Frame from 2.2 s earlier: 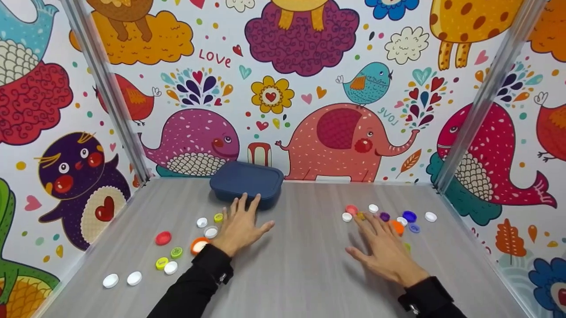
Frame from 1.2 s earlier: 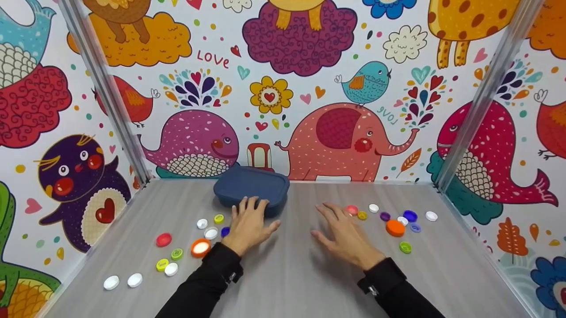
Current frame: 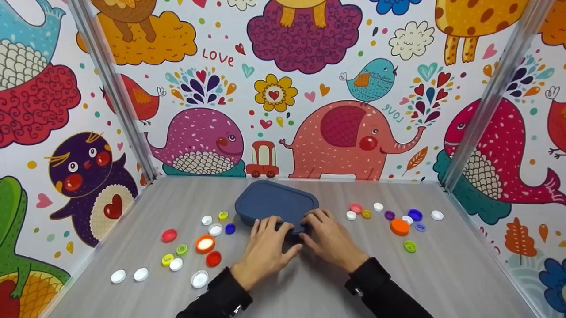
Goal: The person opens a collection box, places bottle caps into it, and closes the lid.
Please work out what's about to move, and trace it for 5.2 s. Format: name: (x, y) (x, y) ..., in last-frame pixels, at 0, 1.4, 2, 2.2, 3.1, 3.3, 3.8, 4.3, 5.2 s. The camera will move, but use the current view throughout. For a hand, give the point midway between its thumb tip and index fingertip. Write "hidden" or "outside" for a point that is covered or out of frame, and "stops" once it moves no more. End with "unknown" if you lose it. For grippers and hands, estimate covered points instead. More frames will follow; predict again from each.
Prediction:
dark blue plastic box: (276, 214) (301, 249) stops
dark blue box lid: (276, 203) (301, 239) (303, 240) (304, 240) (304, 240) (303, 239) (303, 229) (289, 206) (309, 179)
left hand: (296, 241) (260, 240) (265, 243) (266, 248) (268, 252) (267, 253) (266, 251) (270, 253) (264, 243)
right hand: (301, 234) (336, 260) (321, 261) (296, 268) (271, 272) (270, 272) (273, 249) (293, 209) (336, 182)

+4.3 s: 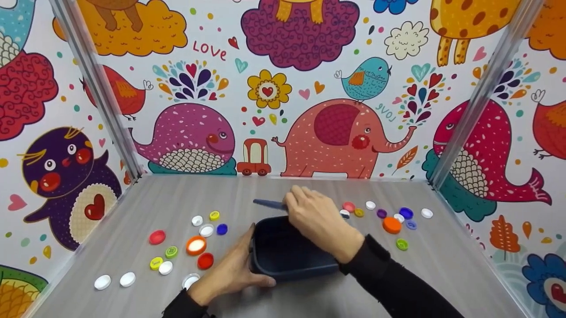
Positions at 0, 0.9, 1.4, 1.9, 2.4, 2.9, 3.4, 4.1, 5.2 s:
dark blue box lid: (287, 207) (305, 179) (300, 196) (295, 197) stops
white bottle cap: (427, 213) (427, 213) (427, 213) (427, 213) (427, 213) (423, 214) (420, 216) (411, 210) (315, 259)
left hand: (265, 254) (259, 244) (256, 244) (257, 244) (257, 241) stops
right hand: (290, 210) (331, 181) (332, 205) (336, 207) (364, 197) (413, 208) (418, 221) (405, 215) (313, 261)

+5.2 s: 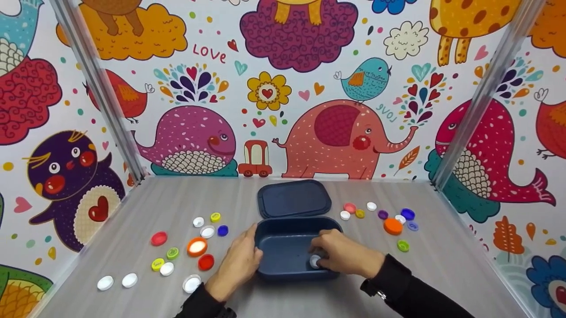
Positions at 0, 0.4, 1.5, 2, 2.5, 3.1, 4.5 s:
large orange bottle cap: (393, 226) (393, 226) (390, 225) (388, 226) (373, 219) (321, 231) (306, 253)
right hand: (312, 263) (323, 240) (387, 231) (385, 232) (366, 224) (315, 238) (313, 230)

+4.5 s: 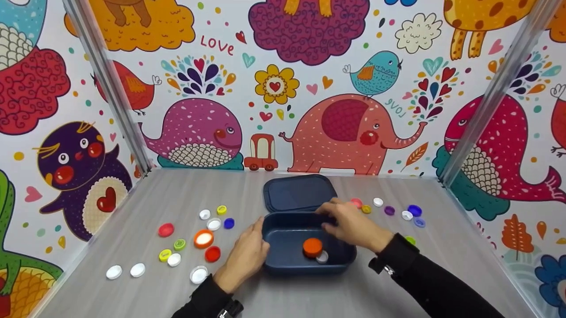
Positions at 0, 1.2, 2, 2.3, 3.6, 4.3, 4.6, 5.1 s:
pink bottle cap: (356, 202) (356, 203) (352, 200) (342, 202) (328, 244) stops
right hand: (320, 225) (354, 211) (348, 206) (338, 209) (323, 244) (347, 205) (377, 203) (404, 213)

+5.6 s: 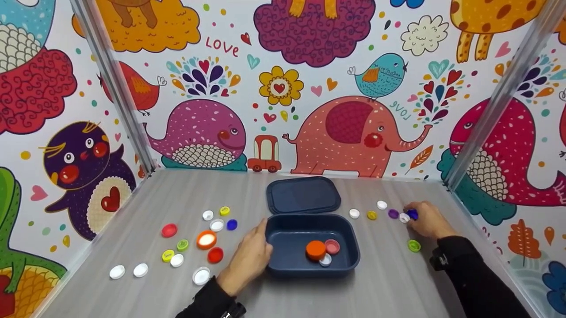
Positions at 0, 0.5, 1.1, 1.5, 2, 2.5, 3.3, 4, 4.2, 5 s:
dark blue bottle cap: (412, 215) (411, 215) (410, 213) (399, 208) (367, 205) (330, 217) (298, 250) (298, 245) stops
right hand: (406, 221) (405, 223) (405, 220) (390, 214) (360, 210) (323, 225) (299, 252) (307, 238) (316, 228) (348, 210)

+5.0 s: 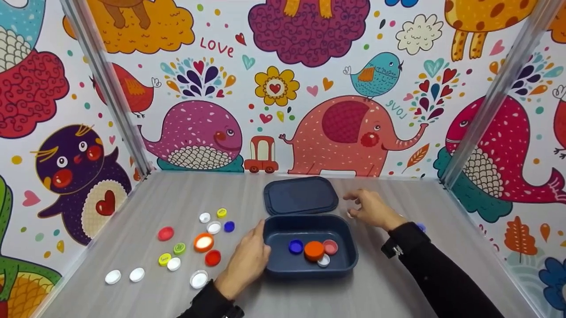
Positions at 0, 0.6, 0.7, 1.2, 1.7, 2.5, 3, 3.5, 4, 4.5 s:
white bottle cap: (351, 213) (352, 212) (352, 212) (353, 210) (338, 205) (312, 238) (308, 237) stops
right hand: (345, 210) (347, 218) (347, 218) (348, 216) (334, 212) (311, 241) (315, 239) (329, 219) (360, 209) (364, 217)

